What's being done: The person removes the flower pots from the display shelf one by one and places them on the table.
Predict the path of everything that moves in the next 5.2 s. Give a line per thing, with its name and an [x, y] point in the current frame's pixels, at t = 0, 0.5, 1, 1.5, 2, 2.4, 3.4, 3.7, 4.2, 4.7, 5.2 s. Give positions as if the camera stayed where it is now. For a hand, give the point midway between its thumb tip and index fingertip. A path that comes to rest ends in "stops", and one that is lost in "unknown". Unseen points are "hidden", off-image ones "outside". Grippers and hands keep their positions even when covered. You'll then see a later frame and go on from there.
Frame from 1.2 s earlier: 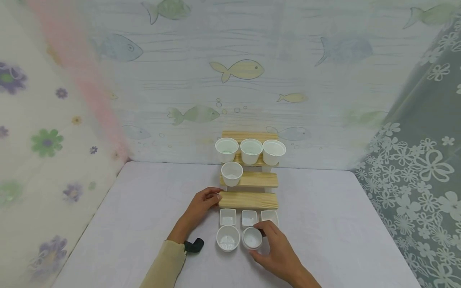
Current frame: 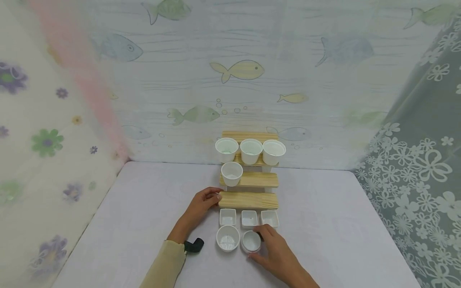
right hand: [248, 243] [248, 242] [247, 240] [248, 241] [250, 233] [249, 229] [246, 210] [245, 206] [243, 197] [241, 189] [240, 187]

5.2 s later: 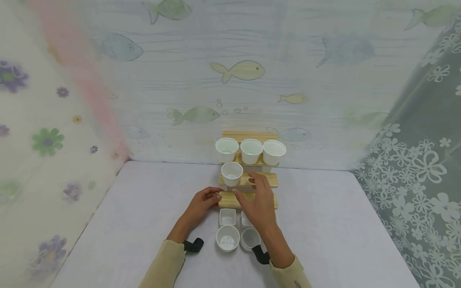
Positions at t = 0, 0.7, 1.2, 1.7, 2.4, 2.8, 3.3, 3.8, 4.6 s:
round white pot: [232, 174] [232, 174] [233, 188] [234, 191] [236, 192] [240, 193] [247, 199] [255, 206] [263, 215]
left hand: [220, 194] [223, 206] [226, 216] [228, 221] [228, 220] [228, 219] [228, 219] [228, 219] [226, 214]
right hand: [238, 182] [240, 188] [241, 194] [242, 197] [243, 198] [247, 199] [255, 206] [263, 215] [270, 222]

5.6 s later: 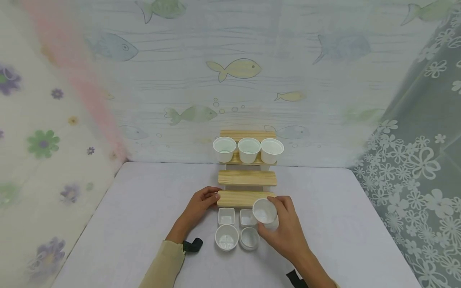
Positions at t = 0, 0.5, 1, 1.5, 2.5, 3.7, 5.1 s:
round white pot: [265, 213] [268, 218] [272, 225] [273, 230] [273, 237] stops
left hand: [218, 193] [218, 192] [218, 192] [218, 192] [218, 192] [218, 187] [217, 181]
right hand: [261, 211] [265, 218] [269, 224] [269, 229] [268, 238] [264, 224] [273, 176]

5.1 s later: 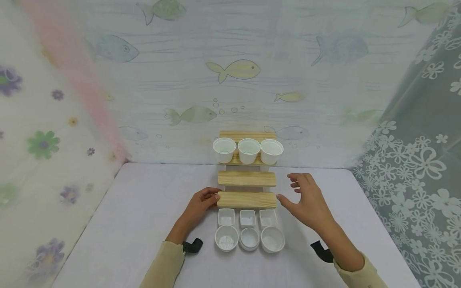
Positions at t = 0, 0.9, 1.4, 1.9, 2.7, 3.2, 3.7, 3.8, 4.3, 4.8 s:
flared round white pot: [271, 151] [271, 151] [271, 151] [271, 151] [272, 157] [275, 158] [281, 162] [281, 163] [287, 168] [292, 179]
left hand: [218, 194] [220, 201] [222, 208] [222, 209] [222, 209] [222, 209] [222, 209] [222, 209] [222, 209] [224, 215]
right hand: [281, 187] [282, 166] [280, 160] [274, 156] [272, 158] [275, 159] [281, 163] [282, 164] [286, 170] [293, 182]

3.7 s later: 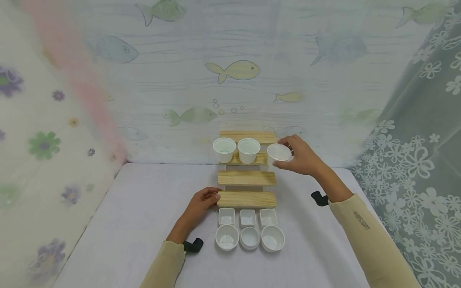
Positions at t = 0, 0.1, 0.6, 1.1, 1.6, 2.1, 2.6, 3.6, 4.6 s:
flared round white pot: [278, 155] [279, 156] [283, 161] [287, 171] [294, 183] [301, 194] [304, 204] [300, 220] [299, 225]
left hand: [218, 193] [218, 194] [218, 194] [219, 199] [221, 206] [223, 209] stops
right hand: [275, 154] [275, 154] [279, 160] [284, 171] [292, 184] [299, 196] [302, 206] [298, 223] [296, 226]

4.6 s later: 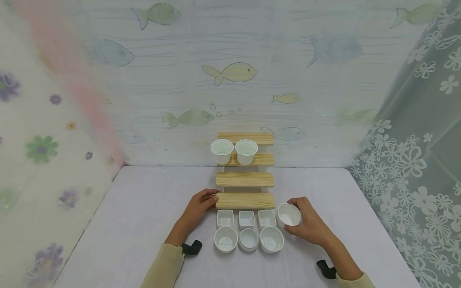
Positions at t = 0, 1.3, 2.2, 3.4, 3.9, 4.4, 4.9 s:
left hand: [217, 195] [217, 195] [216, 191] [215, 186] stops
right hand: [283, 215] [284, 190] [276, 170] [259, 151] [253, 145] [245, 139] [241, 138]

